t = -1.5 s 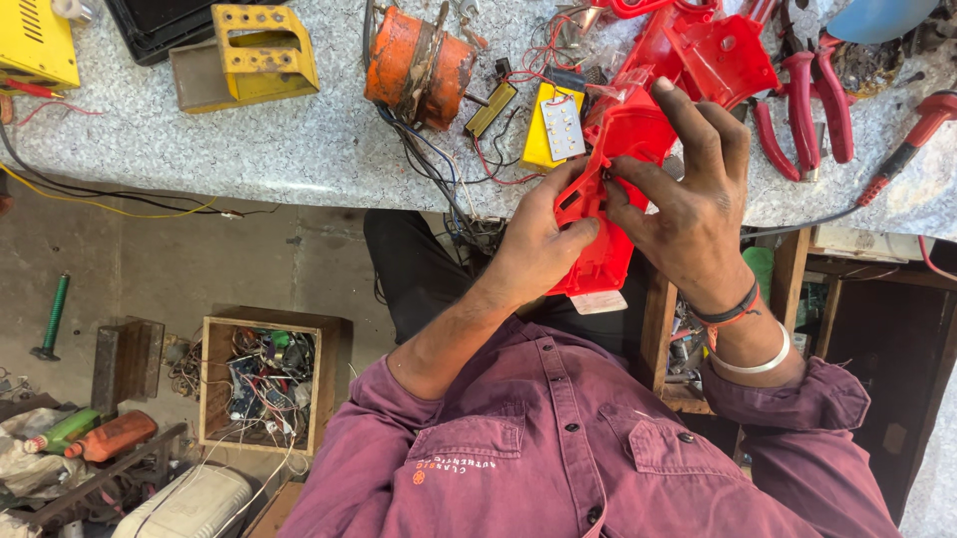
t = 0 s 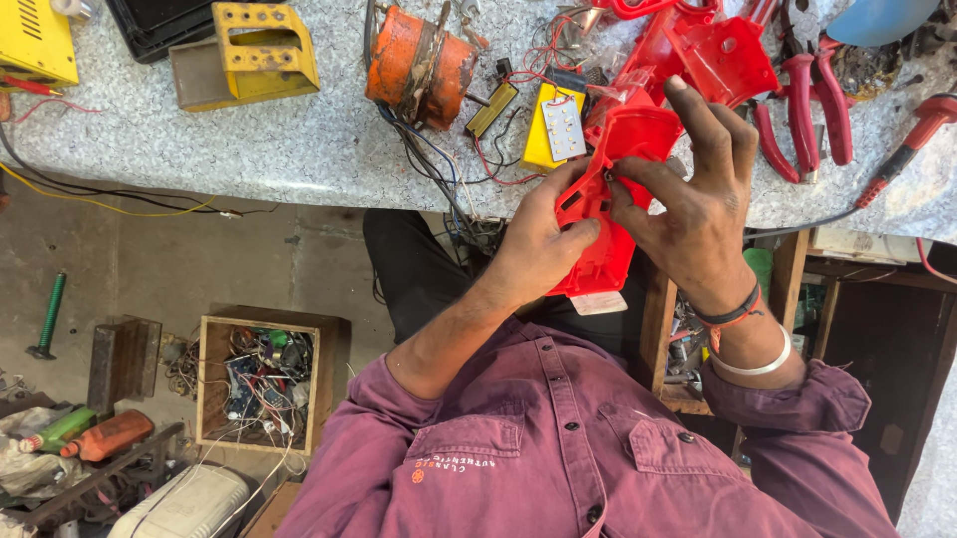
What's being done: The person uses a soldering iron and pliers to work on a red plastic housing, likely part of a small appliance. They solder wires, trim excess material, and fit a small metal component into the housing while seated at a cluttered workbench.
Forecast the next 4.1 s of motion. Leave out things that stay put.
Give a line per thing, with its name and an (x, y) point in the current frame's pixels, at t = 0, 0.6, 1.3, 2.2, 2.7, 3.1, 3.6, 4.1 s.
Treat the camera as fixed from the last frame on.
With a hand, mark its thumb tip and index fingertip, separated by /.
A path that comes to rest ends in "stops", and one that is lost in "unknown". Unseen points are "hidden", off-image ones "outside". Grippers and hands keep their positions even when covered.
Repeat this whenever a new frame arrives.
red plastic housing half with handle: (610, 203) (609, 203) (610, 202) (609, 200) (605, 197) (603, 190) (626, 183) (634, 210)
left hand: (594, 224)/(602, 163) (595, 224)/(602, 164) (595, 225)/(604, 164) (593, 223)/(600, 160) (589, 223)/(597, 162) (591, 221)/(595, 158) (606, 236)/(592, 149) (625, 261)/(606, 177)
right hand: (619, 189)/(625, 167) (613, 185)/(628, 165) (613, 185)/(627, 166) (611, 189)/(622, 162) (605, 189)/(620, 161) (610, 187)/(620, 162) (623, 196)/(645, 176) (615, 199)/(651, 192)

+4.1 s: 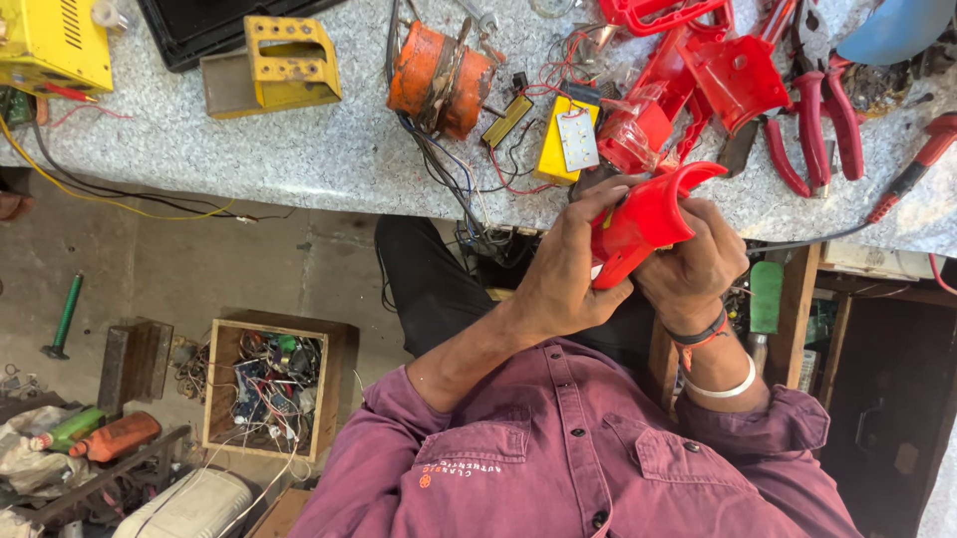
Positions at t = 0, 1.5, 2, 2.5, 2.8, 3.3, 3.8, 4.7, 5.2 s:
red plastic housing half with handle: (643, 221) (626, 205) (632, 203) (624, 197) (622, 195) (622, 191) (617, 186) stops
left hand: (634, 272)/(616, 189) (612, 254)/(599, 181) (623, 253)/(605, 179) (614, 247)/(601, 175) (612, 246)/(597, 172) (613, 244)/(595, 172) (606, 238)/(588, 169) stops
right hand: (625, 211)/(660, 205) (617, 191)/(639, 188) (621, 203)/(650, 189) (616, 204)/(639, 189) (611, 201)/(632, 185) (613, 198)/(628, 178) (600, 197)/(623, 180) stops

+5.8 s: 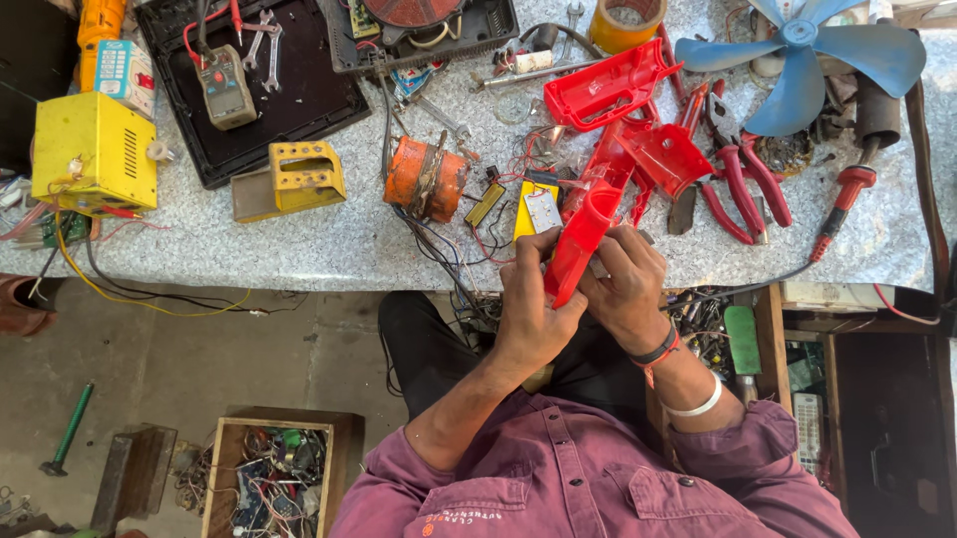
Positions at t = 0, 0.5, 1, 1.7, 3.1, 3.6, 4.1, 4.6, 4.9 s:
red plastic housing half with handle: (580, 245) (577, 239) (581, 237) (589, 252) (613, 269) (594, 293) (580, 280) (587, 299) (592, 331)
small metal socket with hex nut: hidden hidden hidden hidden hidden hidden (588, 252) (592, 268) (594, 298)
left hand: (583, 287)/(557, 235) (579, 283)/(562, 231) (579, 285)/(563, 227) (585, 295)/(567, 220) (609, 311)/(589, 231) (595, 329)/(571, 260) (568, 304)/(573, 251) (561, 331)/(575, 271) (560, 369)/(580, 303)
right hand: (569, 257)/(586, 238) (573, 249)/(588, 230) (576, 247)/(590, 229) (586, 240)/(601, 223) (600, 248)/(621, 236) (581, 284)/(601, 259) (592, 275)/(609, 247) (611, 293)/(634, 262) (609, 314)/(629, 296)

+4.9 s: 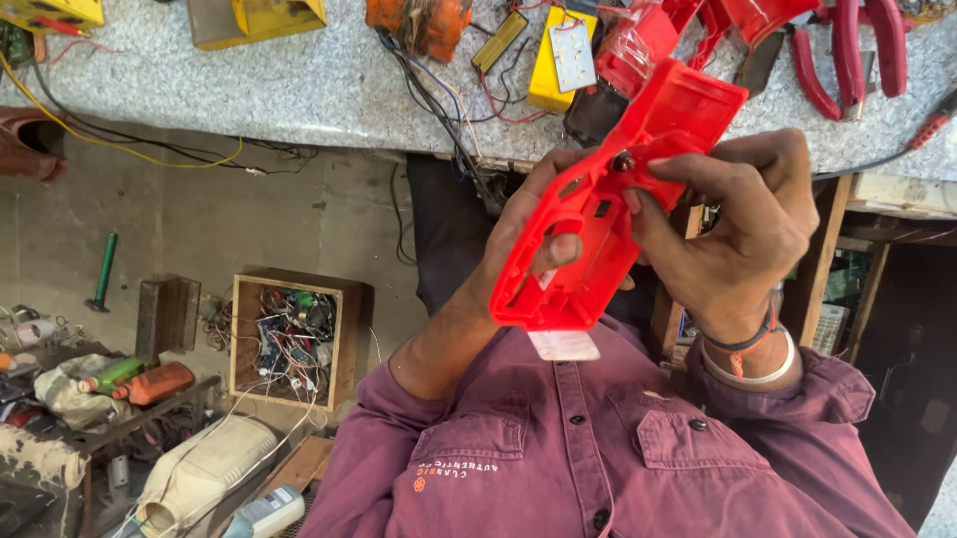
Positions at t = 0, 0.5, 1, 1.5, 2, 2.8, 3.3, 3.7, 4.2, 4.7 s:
red plastic housing half with handle: (613, 202) (633, 213) (624, 187) (626, 181) (630, 170) (639, 153) (660, 149) (666, 146) (672, 139) (665, 148)
small metal socket with hex nut: (622, 161) (652, 167) (641, 147) (643, 145) (646, 141) hidden hidden hidden hidden hidden
left hand: (566, 243)/(604, 169) (599, 226)/(628, 161) (599, 200)/(622, 157) (597, 201)/(621, 161) (585, 186)/(639, 155) (608, 206)/(620, 119) (641, 220)/(619, 101) (651, 215)/(620, 93) (651, 213)/(625, 85) (647, 211)/(628, 87)
right hand: (637, 184)/(668, 160) (679, 198)/(691, 168) (663, 178)/(669, 151) (656, 189)/(657, 152) (719, 188)/(745, 174) (649, 164)/(690, 114) (640, 133)/(680, 110) (653, 131)/(683, 96) (662, 129)/(677, 111) (654, 126)/(683, 115)

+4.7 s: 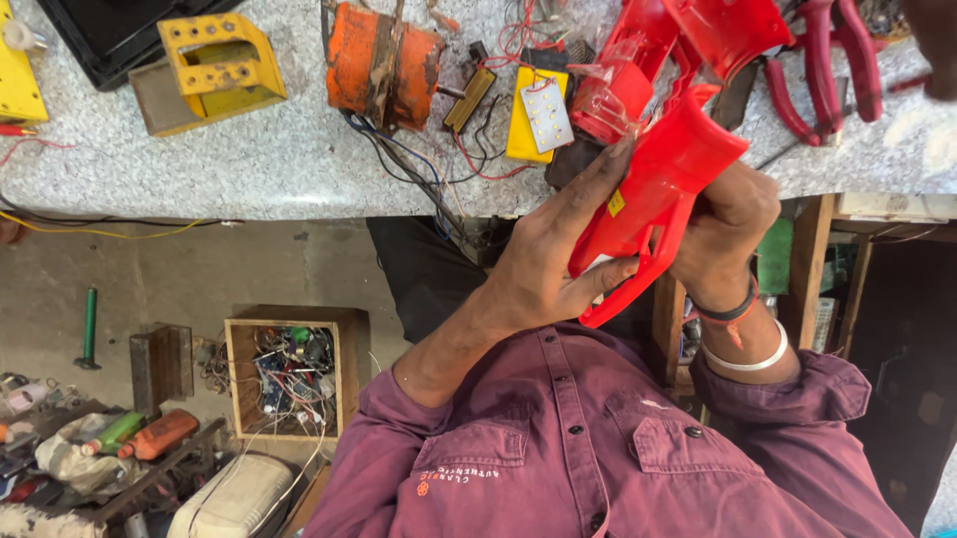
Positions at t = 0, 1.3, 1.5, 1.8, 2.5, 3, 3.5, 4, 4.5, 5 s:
red plastic housing half with handle: (652, 203) (642, 193) (647, 194) (656, 194) (647, 188) (631, 187) (612, 200) (615, 193) (614, 194) (626, 188)
left hand: (641, 272)/(609, 157) (632, 259)/(601, 148) (637, 260)/(609, 141) (648, 266)/(610, 147) (636, 257)/(609, 138) (619, 252)/(606, 134) (597, 257)/(598, 145) (606, 257)/(593, 146) (601, 256)/(593, 144) (615, 275)/(603, 146)
right hand: (636, 175)/(664, 160) (627, 175)/(641, 150) (626, 179)/(653, 151) (636, 185)/(664, 148) (625, 172)/(653, 149) (619, 168)/(652, 153) (620, 175)/(640, 159) (610, 172)/(636, 150) (625, 175)/(646, 150) (633, 172)/(650, 173)

